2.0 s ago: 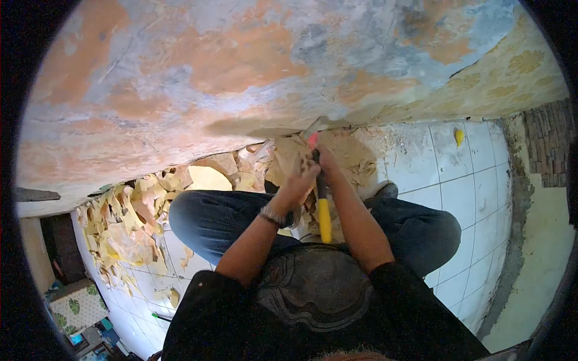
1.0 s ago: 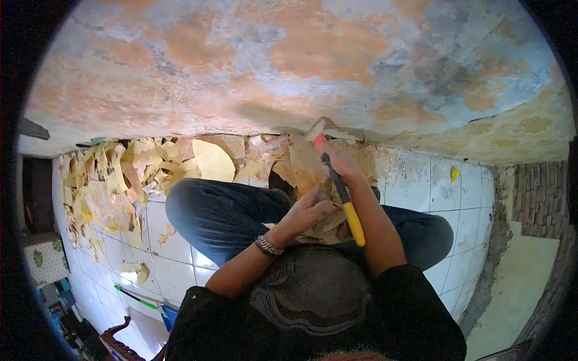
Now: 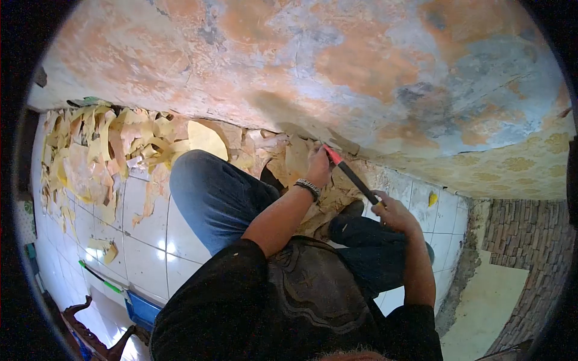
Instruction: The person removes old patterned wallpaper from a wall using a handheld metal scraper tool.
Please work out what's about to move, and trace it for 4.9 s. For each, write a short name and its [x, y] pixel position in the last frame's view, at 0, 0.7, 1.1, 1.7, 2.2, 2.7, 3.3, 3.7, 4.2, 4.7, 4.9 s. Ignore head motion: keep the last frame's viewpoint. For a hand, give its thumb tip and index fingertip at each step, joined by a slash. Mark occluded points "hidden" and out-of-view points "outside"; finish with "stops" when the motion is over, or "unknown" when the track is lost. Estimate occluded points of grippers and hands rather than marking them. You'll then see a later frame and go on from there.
scraper with yellow, black and red handle: [356, 180] [368, 149] [364, 150] [363, 154] [367, 152] [365, 155] [383, 175] [328, 169] [350, 168] [310, 167] [296, 165]
bunch of torn wallpaper scraps: [312, 176] [312, 176] [312, 176] [312, 176] [312, 176] [312, 176] [315, 186] [302, 187] [307, 184] [288, 176] [270, 167]
left hand: [325, 144]/[327, 143] [345, 140]/[339, 129] [342, 144]/[336, 131] [340, 146]/[336, 135] [341, 143]/[341, 137] [342, 143]/[344, 137] [314, 190]/[314, 165] [302, 196]/[304, 182] [307, 190]/[311, 180] [300, 180]/[301, 175] [280, 168]/[275, 160]
right hand: [374, 206]/[374, 194] [393, 164]/[399, 161] [389, 164]/[397, 162] [384, 170]/[392, 167] [387, 168]/[395, 167] [392, 174]/[393, 164] [393, 186]/[397, 188] [333, 188]/[336, 189] [362, 183]/[364, 188] [317, 189]/[319, 189] [302, 183]/[305, 183]

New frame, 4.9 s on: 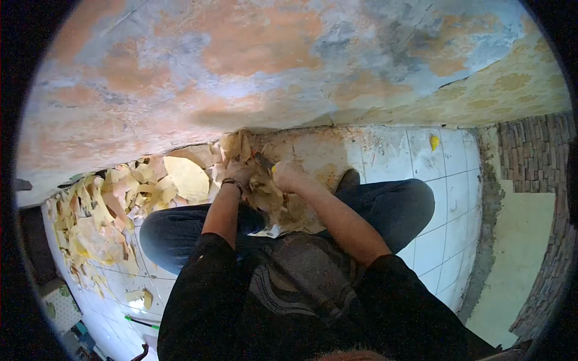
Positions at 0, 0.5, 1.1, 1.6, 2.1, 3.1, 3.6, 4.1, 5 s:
scraper with yellow, black and red handle: [265, 163] [183, 182] [321, 166] [292, 216] [279, 144] [387, 131] [367, 139] [345, 147] [393, 152]
bunch of torn wallpaper scraps: [250, 170] [153, 176] [158, 185] hidden hidden hidden hidden hidden hidden
left hand: [255, 170]/[250, 163] [150, 172]/[142, 166] [266, 186]/[264, 171] [197, 154]/[185, 141] [207, 148]/[191, 144] [199, 144]/[191, 137] [232, 143]/[226, 131] [174, 138]/[169, 126] [304, 125]/[303, 105]
right hand: [277, 179]/[281, 178] [205, 191]/[208, 187] [346, 165]/[352, 163] [308, 215]/[309, 209] [307, 153]/[312, 152] [389, 143]/[392, 142] [276, 177]/[279, 171] [349, 155]/[349, 148] [408, 161]/[413, 162]

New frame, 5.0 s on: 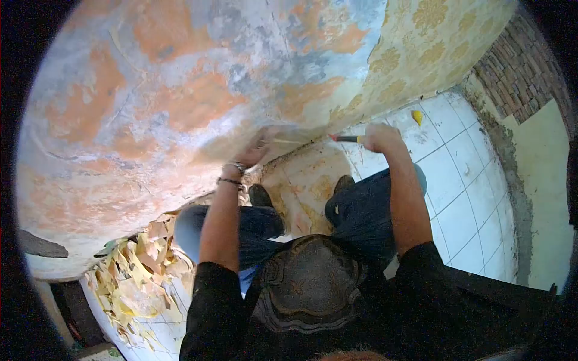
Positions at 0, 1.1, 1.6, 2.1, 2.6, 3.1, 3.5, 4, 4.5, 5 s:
scraper with yellow, black and red handle: [348, 138] [314, 154] [302, 134] [301, 132] [313, 122] [324, 124] [314, 126] [324, 131] [314, 132] [322, 133]
left hand: [270, 147]/[266, 133] [315, 132]/[312, 131] [266, 110]/[272, 88] [264, 120]/[266, 100] [297, 142]/[301, 120] [317, 143]/[316, 130] [312, 143]/[315, 128] [323, 149]/[323, 135] [324, 147]/[324, 133] [319, 146]/[315, 136]
right hand: [363, 138]/[372, 138] [308, 188]/[309, 187] [293, 133]/[291, 136] [294, 141]/[296, 140] [297, 123]/[295, 125] [324, 117]/[318, 118] [309, 121]/[305, 123] [322, 121]/[318, 123] [312, 135]/[306, 138] [322, 124]/[317, 127]

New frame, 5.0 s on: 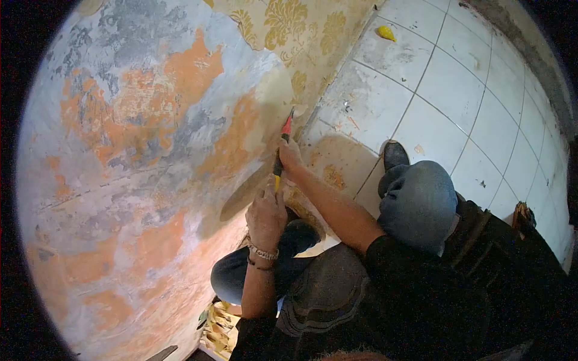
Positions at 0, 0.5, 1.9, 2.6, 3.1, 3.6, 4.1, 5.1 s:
scraper with yellow, black and red handle: [280, 160] [284, 161] [258, 176] [266, 186] [257, 187] [262, 191] stops
small wallpaper scrap: hidden [306, 117] [306, 117] [305, 126] [322, 170] hidden hidden hidden
left hand: [279, 192]/[271, 181] [286, 194]/[277, 181] [252, 213]/[244, 201] [257, 211]/[252, 204] [246, 214]/[241, 205] [249, 215]/[246, 208] [246, 215]/[243, 206] [250, 216]/[246, 209]
right hand: [278, 141]/[276, 147] [280, 145]/[277, 150] [303, 131]/[311, 134] [309, 125]/[311, 120] [325, 166]/[326, 161] [305, 142]/[305, 133] [319, 169]/[317, 161] [295, 138]/[297, 138]

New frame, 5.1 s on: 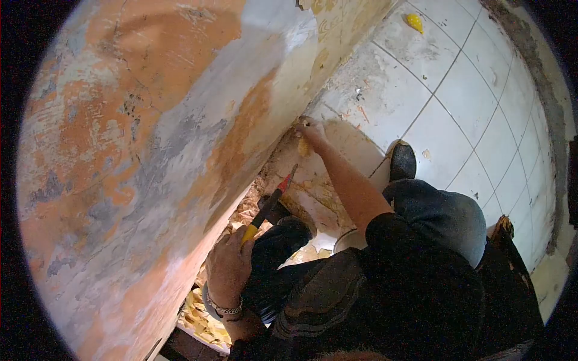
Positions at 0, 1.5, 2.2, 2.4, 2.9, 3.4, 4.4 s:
scraper with yellow, black and red handle: [266, 208] [275, 208] [272, 208] [271, 208] [276, 211] [284, 183] [282, 188]
gold-patterned wallpaper strip: hidden [332, 72] [329, 80] [331, 76] [333, 78] [331, 79] [344, 76]
left hand: [252, 241]/[245, 230] [255, 238]/[250, 228] [254, 238]/[250, 229] [255, 238]/[250, 228] [258, 239]/[252, 229] [258, 225]/[250, 213] [257, 230]/[249, 216]
right hand: [295, 123]/[295, 123] [313, 108]/[324, 102] [320, 100]/[322, 97] [327, 91]/[329, 89] [338, 102]/[338, 103] [328, 89]/[322, 91] [335, 103]/[339, 104]

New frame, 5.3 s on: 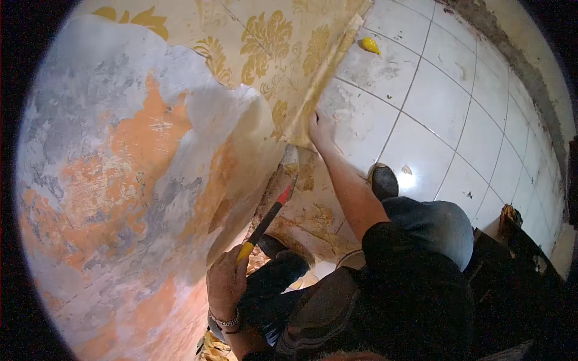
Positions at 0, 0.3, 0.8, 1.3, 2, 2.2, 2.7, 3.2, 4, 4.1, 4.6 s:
scraper with yellow, black and red handle: [265, 223] [270, 224] [273, 224] [268, 226] [266, 238] [271, 237] [276, 231] [271, 232] [260, 266] [257, 269] [254, 261]
gold-patterned wallpaper strip: [306, 113] [304, 96] [311, 113] [329, 88] [343, 94] [333, 72] [318, 66] [370, 123] [447, 115] [432, 103] [364, 162]
left hand: [245, 257]/[241, 247] [250, 254]/[246, 246] [253, 251]/[249, 245] [250, 254]/[246, 246] [249, 265]/[245, 258] [252, 264]/[249, 258] [257, 260]/[252, 250] [254, 262]/[249, 254] [243, 288]/[238, 280] [239, 292]/[234, 282] [237, 289]/[231, 279]
right hand: [311, 113]/[311, 112] [296, 101]/[299, 99] [293, 131]/[292, 143] [355, 89]/[358, 94] [360, 101]/[372, 98] [333, 98]/[358, 81] [300, 88]/[302, 79] [391, 137]/[388, 137] [448, 109]/[440, 110] [410, 114]/[408, 117] [325, 186]/[331, 184]

